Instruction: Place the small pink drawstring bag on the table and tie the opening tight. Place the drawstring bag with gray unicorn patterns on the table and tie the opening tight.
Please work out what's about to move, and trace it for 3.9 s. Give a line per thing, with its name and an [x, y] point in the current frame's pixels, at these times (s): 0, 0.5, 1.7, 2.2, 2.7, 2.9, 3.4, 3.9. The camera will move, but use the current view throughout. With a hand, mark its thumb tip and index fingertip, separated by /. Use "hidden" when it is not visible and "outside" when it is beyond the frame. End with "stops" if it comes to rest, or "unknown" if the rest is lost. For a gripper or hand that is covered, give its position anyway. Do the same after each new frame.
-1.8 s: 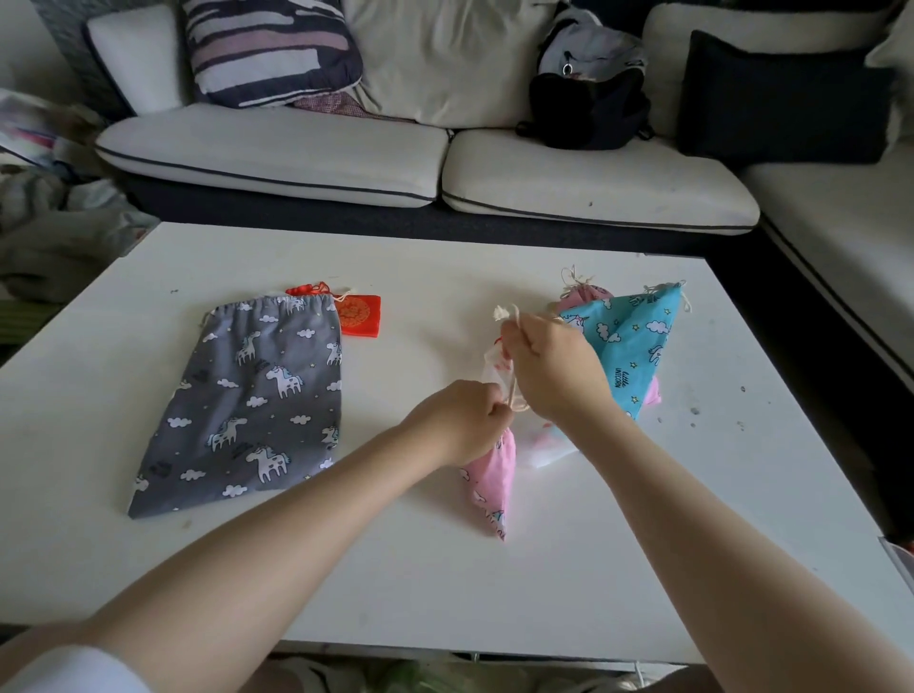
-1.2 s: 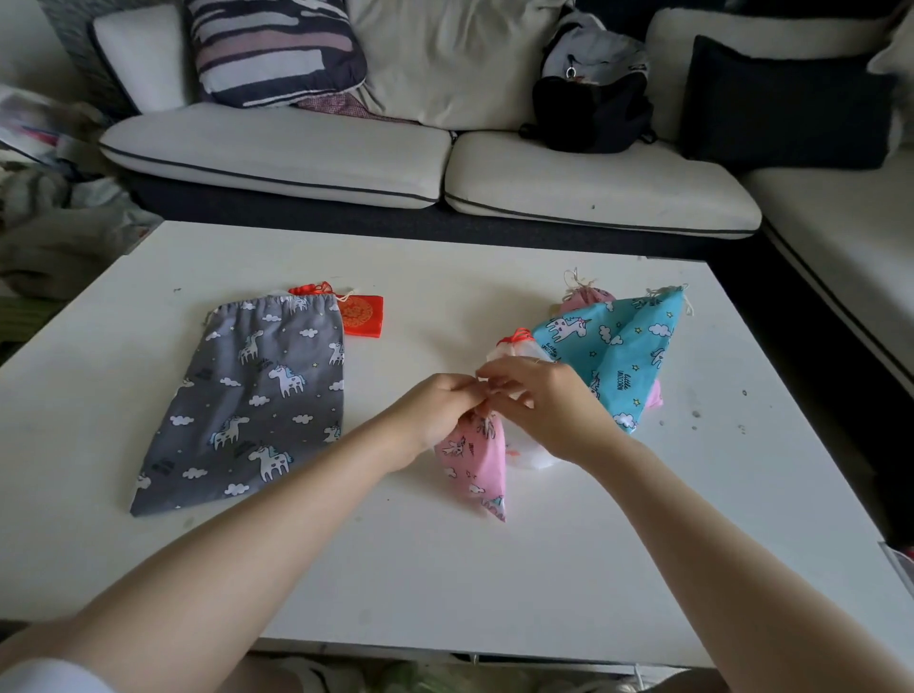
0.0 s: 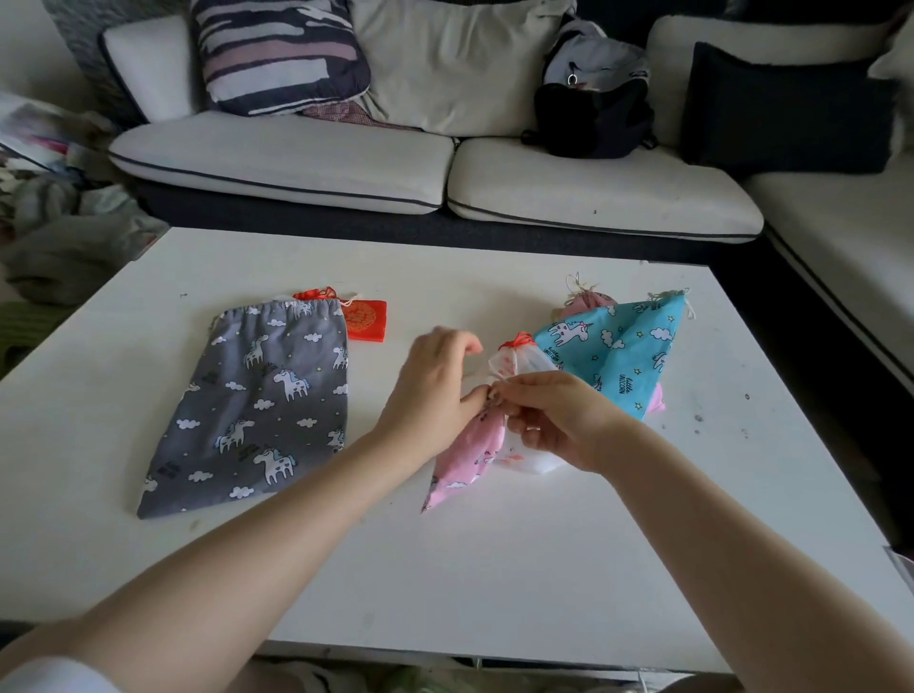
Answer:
small pink unicorn drawstring bag: [470, 451] [483, 449] [551, 399] [539, 416] [549, 408] [564, 407] stops
gray unicorn drawstring bag: [258, 403] [258, 403] [258, 403] [258, 403] [271, 397] [346, 406] [427, 464] [479, 395]
small white patterned pouch: hidden hidden hidden hidden hidden [284, 299] [379, 348] [379, 348]
left hand: [478, 379]/[473, 356] [506, 387]/[495, 391] [524, 317]/[534, 323] [442, 374]/[441, 378] [360, 417]/[346, 394] [411, 433]/[416, 433] [449, 436]/[468, 444] [428, 309]/[430, 312]
right hand: [494, 392]/[497, 399] [510, 396]/[503, 390] [546, 347]/[545, 295] [519, 418]/[519, 398] [473, 379]/[462, 380] [462, 393]/[462, 381] [467, 390]/[455, 379] [523, 245]/[492, 265]

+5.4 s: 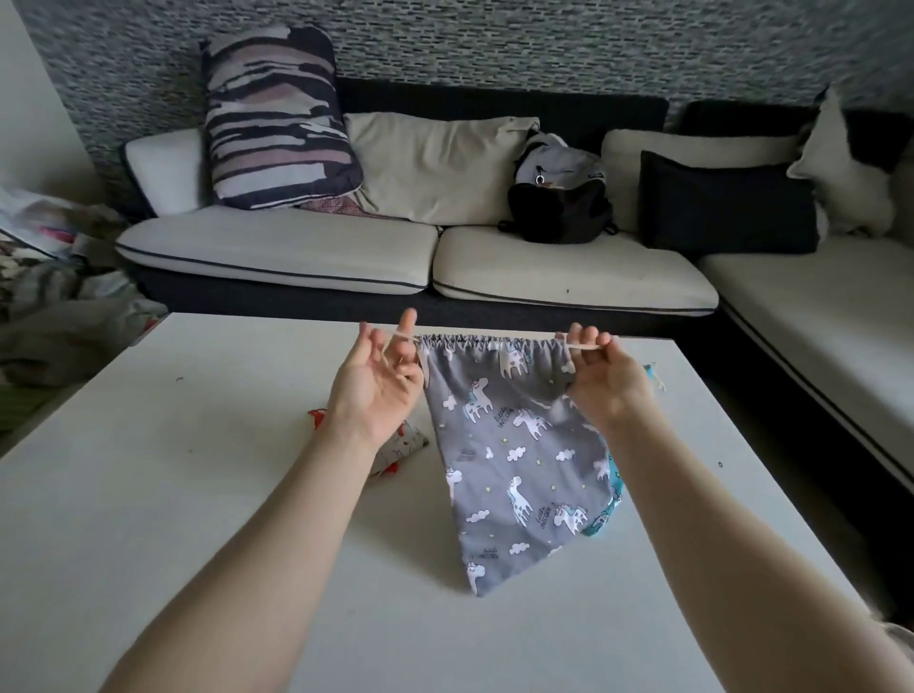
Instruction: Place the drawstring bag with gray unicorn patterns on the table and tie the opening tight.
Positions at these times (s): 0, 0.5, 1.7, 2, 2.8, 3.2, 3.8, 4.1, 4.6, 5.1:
gray unicorn drawstring bag: [514, 450] [517, 452] [512, 474] [501, 476] [488, 500] [492, 496] [487, 495] [485, 500] [486, 498] [482, 488]
left hand: [377, 322]/[385, 339] [352, 281]/[367, 294] [454, 314]/[471, 317] [484, 342]/[501, 365] [499, 376]/[511, 412] [464, 341]/[485, 366] [461, 358]/[467, 351] [461, 345]/[465, 347] [480, 357]/[495, 348] [427, 342]/[465, 360]
right hand: [606, 339]/[603, 342] [597, 307]/[591, 332] [482, 254]/[478, 270] [514, 274]/[499, 275] [458, 257]/[419, 286] [488, 332]/[474, 351] [468, 378]/[471, 380] [466, 367]/[451, 393] [485, 336]/[469, 350] [536, 335]/[529, 339]

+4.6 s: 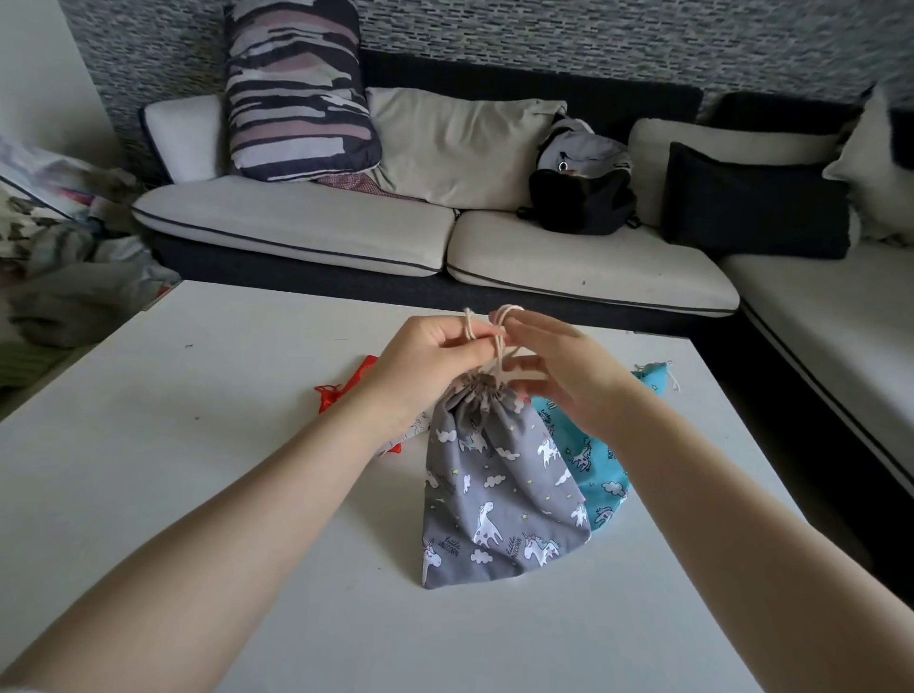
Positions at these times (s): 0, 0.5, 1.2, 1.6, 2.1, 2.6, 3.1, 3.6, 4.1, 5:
left hand: [495, 342]/[512, 334] [440, 324]/[479, 345] [480, 362]/[478, 377] [424, 316]/[423, 343] [420, 341]/[403, 343] [485, 310]/[499, 338] [516, 339]/[516, 370] [482, 349]/[481, 364] [502, 371]/[483, 399] [482, 351]/[477, 357]
right hand: [501, 322]/[483, 335] [554, 324]/[546, 328] [539, 303]/[528, 318] [540, 326]/[544, 327] [549, 331]/[553, 331] [489, 342]/[503, 357] [509, 299]/[532, 340] [544, 324]/[540, 321] [485, 288]/[472, 298] [483, 352]/[486, 353]

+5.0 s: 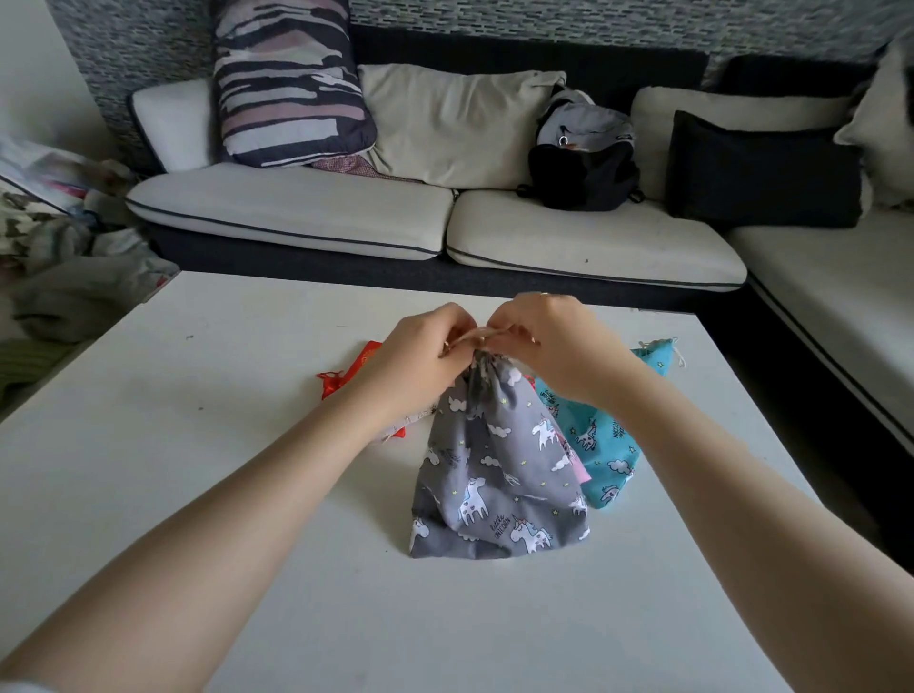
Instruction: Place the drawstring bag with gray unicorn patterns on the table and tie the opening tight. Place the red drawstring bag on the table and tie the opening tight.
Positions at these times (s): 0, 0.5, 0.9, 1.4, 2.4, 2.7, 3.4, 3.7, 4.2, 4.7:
gray unicorn drawstring bag: [496, 467] [496, 465] [484, 463] [487, 464] [480, 471] [531, 423] [550, 436] [547, 449] stops
red drawstring bag with gold emblem: [364, 359] [364, 359] [364, 359] [364, 359] [364, 359] [364, 359] [364, 359] [364, 359] [357, 290] [366, 318]
left hand: [481, 331]/[476, 338] [505, 322]/[485, 310] [427, 328]/[413, 340] [416, 346]/[427, 336] [475, 296]/[497, 347] [495, 337]/[508, 324] [491, 460]/[499, 456] [400, 395]/[399, 398] [369, 395]/[378, 388] [414, 368]/[427, 366]
right hand: [483, 333]/[486, 333] [510, 322]/[506, 335] [534, 348]/[531, 330] [522, 350]/[505, 369] [478, 397]/[481, 376] [577, 333]/[578, 331] [528, 463]/[527, 448] [476, 394]/[475, 409] [444, 399]/[444, 411] [436, 373]/[429, 357]

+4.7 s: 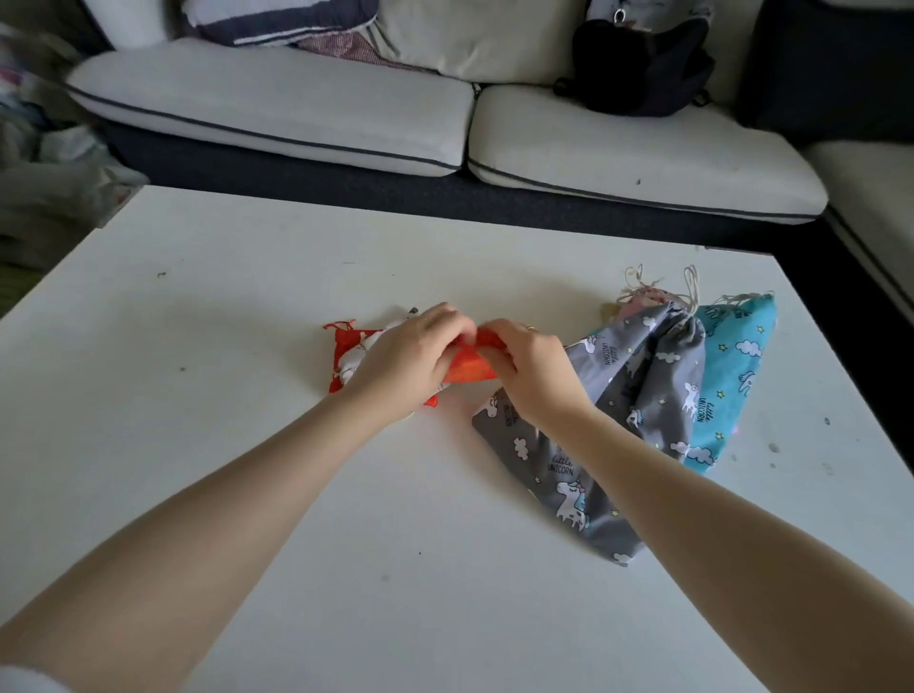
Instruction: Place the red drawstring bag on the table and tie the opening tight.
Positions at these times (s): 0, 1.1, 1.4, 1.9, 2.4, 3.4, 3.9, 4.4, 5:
red drawstring bag with gold emblem: [471, 357] [558, 427] [593, 434] [611, 439] [547, 485] [611, 463] [603, 473] [595, 448] [564, 422]
left hand: [457, 340]/[476, 337] [509, 348]/[498, 393] [474, 317]/[471, 371] [467, 316]/[479, 355] [542, 265]/[573, 309] [591, 394]/[606, 411] [589, 443]/[605, 463] [575, 390]/[580, 425] [553, 375]/[571, 403]
right hand: [484, 343]/[473, 320] [616, 430]/[627, 455] [709, 343]/[720, 391] [651, 373]/[678, 396] [551, 399]/[533, 422] [638, 366]/[614, 409] [630, 332]/[620, 369] [592, 390]/[594, 409] [562, 458]/[576, 466]

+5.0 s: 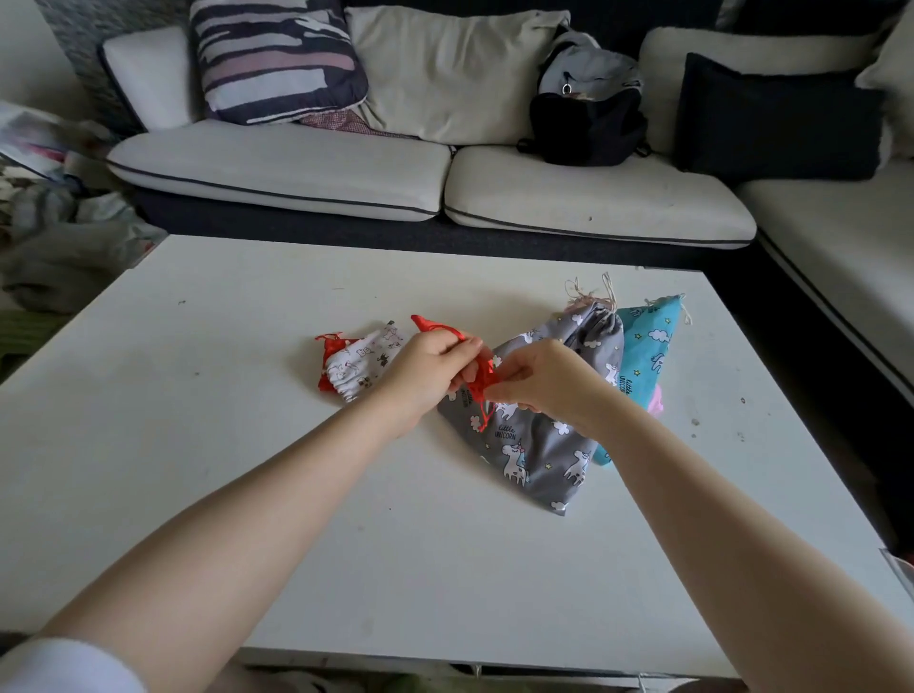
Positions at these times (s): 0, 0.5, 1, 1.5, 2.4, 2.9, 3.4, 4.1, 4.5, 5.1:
red drawstring bag with gold emblem: [476, 364] [471, 361] [462, 350] [467, 320] [473, 411] [473, 394] [510, 402] [477, 372] [474, 376] [476, 357]
left hand: [474, 338]/[488, 359] [478, 344]/[491, 358] [474, 355]/[488, 355] [479, 338]/[487, 331] [485, 353]/[497, 347] [474, 336]/[473, 336] [464, 340]/[483, 339] [470, 338]/[491, 349] [466, 341]/[489, 351] [464, 331]/[484, 326]
right hand: [479, 395]/[488, 398] [489, 351]/[487, 373] [489, 362]/[482, 368] [502, 334]/[487, 345] [498, 356]/[495, 351] [481, 344]/[478, 343] [490, 353]/[470, 353] [477, 334]/[460, 330] [468, 335]/[463, 338] [480, 326]/[472, 349]

